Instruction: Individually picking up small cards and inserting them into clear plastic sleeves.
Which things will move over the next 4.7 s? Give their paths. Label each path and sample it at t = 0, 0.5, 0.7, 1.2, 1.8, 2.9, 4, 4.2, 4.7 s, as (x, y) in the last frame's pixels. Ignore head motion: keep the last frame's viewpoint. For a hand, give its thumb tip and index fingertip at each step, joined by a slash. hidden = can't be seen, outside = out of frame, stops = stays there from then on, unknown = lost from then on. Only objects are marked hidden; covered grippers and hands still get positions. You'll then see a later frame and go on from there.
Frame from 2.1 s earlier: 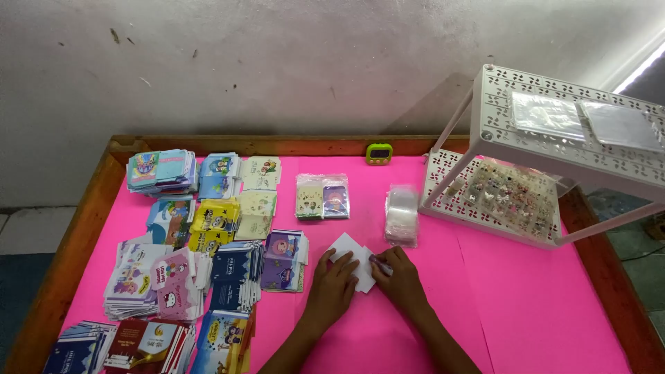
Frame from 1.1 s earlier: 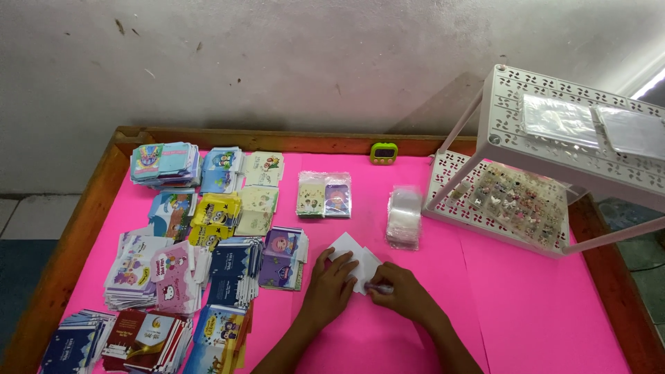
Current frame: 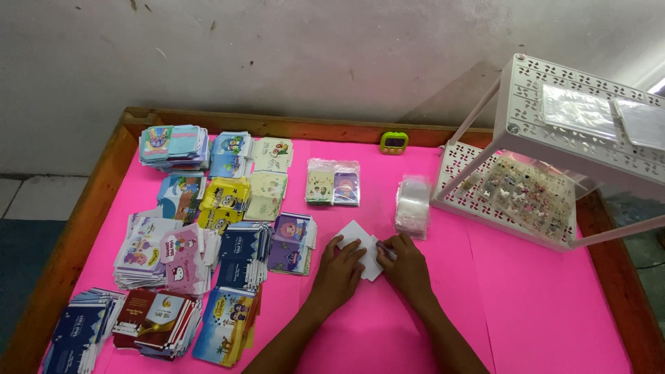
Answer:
small purple glue stick: (387, 250) (397, 262) (386, 282) (381, 286) (453, 230) (445, 229) stops
left hand: (361, 265)/(365, 249) (362, 265)/(366, 251) (361, 265)/(364, 249) (361, 265)/(365, 249) (365, 277)/(370, 262) (353, 272)/(364, 264) (350, 279)/(365, 262) stops
right hand: (380, 251)/(384, 249) (389, 261)/(395, 259) (379, 282)/(386, 281) (371, 285)/(379, 281) (437, 231)/(449, 224) (369, 277)/(375, 283) (371, 278)/(380, 284) (359, 279)/(369, 285) (389, 281)/(397, 287)

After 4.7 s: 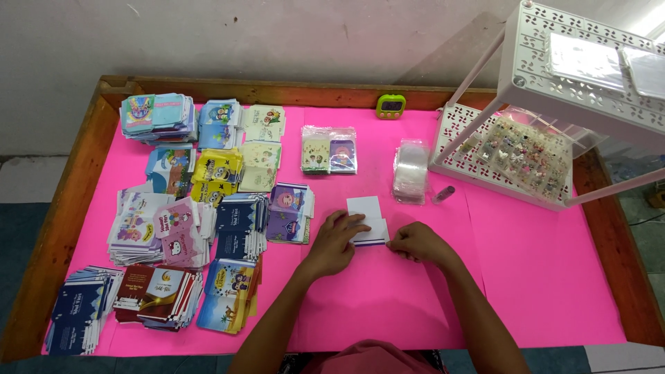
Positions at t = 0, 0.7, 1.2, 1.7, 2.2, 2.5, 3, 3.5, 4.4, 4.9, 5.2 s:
purple cartoon card with white back: (367, 221) (366, 237) (367, 245) (367, 245) (367, 245) (367, 244) (369, 246) (370, 256) (368, 259) (373, 255) (365, 262)
left hand: (350, 246)/(368, 230) (365, 243)/(364, 241) (372, 242)/(372, 228) (370, 244)/(369, 231) (372, 244)/(366, 235) (372, 243)/(372, 229) (371, 243)/(367, 229) (366, 236)/(366, 233) stops
right hand: (390, 247)/(398, 252) (383, 236)/(389, 216) (382, 245)/(380, 225) (387, 240)/(384, 235) (371, 228)/(377, 237) (385, 231)/(394, 240) (381, 238)/(382, 229) (381, 238)/(383, 232) (375, 223)/(372, 227) (381, 219)/(378, 224) (370, 228)/(369, 233)

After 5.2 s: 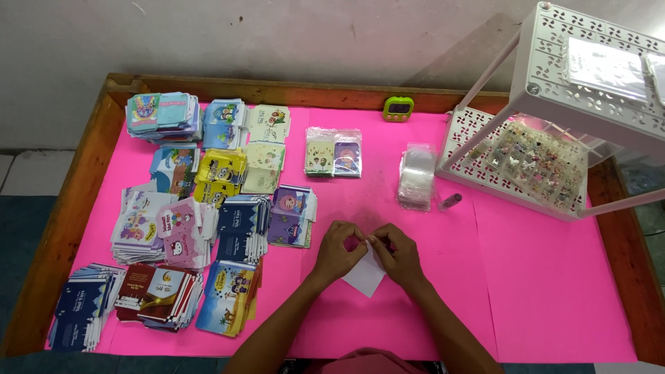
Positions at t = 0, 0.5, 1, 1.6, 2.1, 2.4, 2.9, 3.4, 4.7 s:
purple cartoon card with white back: (365, 270) (372, 265) (369, 267) (362, 261) (356, 234) (359, 235) (375, 232) (377, 234) (379, 222)
left hand: (363, 244)/(362, 243) (364, 251)/(361, 251) (367, 240)/(363, 244) (357, 229)/(357, 234) (334, 211)/(337, 217) (335, 214)/(335, 214) (357, 231)/(358, 221) (363, 236)/(360, 225) (364, 236)/(368, 222)
right hand: (371, 236)/(370, 241) (381, 229)/(379, 234) (377, 229)/(372, 236) (374, 238)/(373, 237) (392, 229)/(389, 219) (375, 247)/(366, 246) (376, 237)/(386, 231) (382, 231)/(400, 217) (371, 236)/(387, 218)

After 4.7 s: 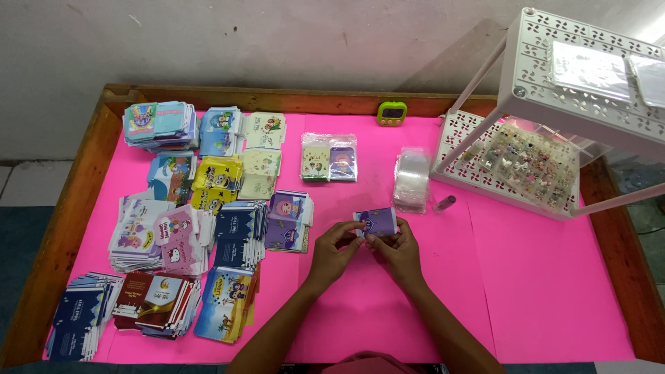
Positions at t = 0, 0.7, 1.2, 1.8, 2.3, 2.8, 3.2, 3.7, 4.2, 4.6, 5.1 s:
purple cartoon card with white back: (375, 223) (366, 219) (365, 243) (366, 257) (352, 242) (360, 242) (372, 227) (371, 223) (374, 237) (374, 248) (363, 254)
left hand: (360, 238)/(364, 224) (349, 234)/(350, 219) (355, 232)/(354, 225) (361, 237)/(362, 237) (340, 222)/(342, 224) (350, 227)/(350, 226) (351, 233)/(352, 229) (356, 234)/(356, 226) (355, 234)/(355, 229) (362, 241)/(361, 234) (352, 234)/(353, 236)
right hand: (368, 238)/(383, 220) (382, 232)/(389, 208) (380, 235)/(373, 234) (367, 244)/(365, 242) (372, 244)/(370, 243) (371, 235)/(368, 233) (367, 238)/(380, 211) (376, 238)/(383, 217) (399, 224)/(397, 209) (375, 236)/(369, 238) (373, 246)/(368, 248)

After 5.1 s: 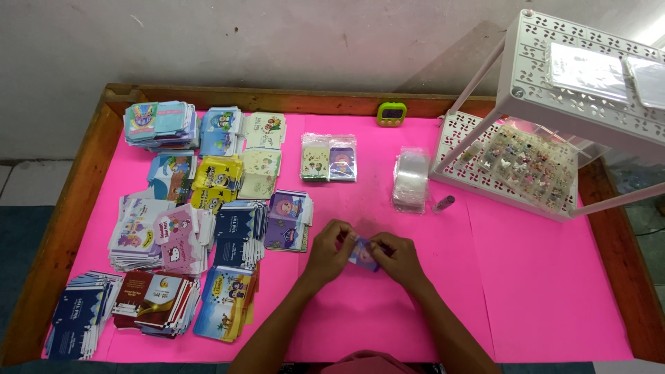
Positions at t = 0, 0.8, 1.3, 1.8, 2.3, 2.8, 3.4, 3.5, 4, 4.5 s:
purple cartoon card with white back: (363, 253) (371, 247) (379, 238) (375, 238) (373, 238) (373, 234) (366, 241) (366, 242) (366, 244) (362, 236)
clear plastic sleeve: hidden (411, 182) (410, 185) (342, 229) (343, 221) (340, 223) stops
left hand: (352, 233)/(353, 235) (358, 240)/(364, 234) (363, 241)/(367, 226) (343, 227)/(335, 210) (340, 220)/(331, 208) (336, 218)/(329, 206) (346, 224)/(339, 210) (345, 225)/(339, 211) (353, 230)/(345, 211) (348, 226)/(339, 206)
right hand: (372, 245)/(367, 248) (396, 208)/(411, 193) (399, 211)/(422, 189) (383, 228)/(374, 229) (374, 240)/(380, 227) (380, 227)/(381, 222) (372, 235)/(374, 229) (370, 237)/(373, 230) (370, 239)/(370, 233) (371, 235)/(372, 226)

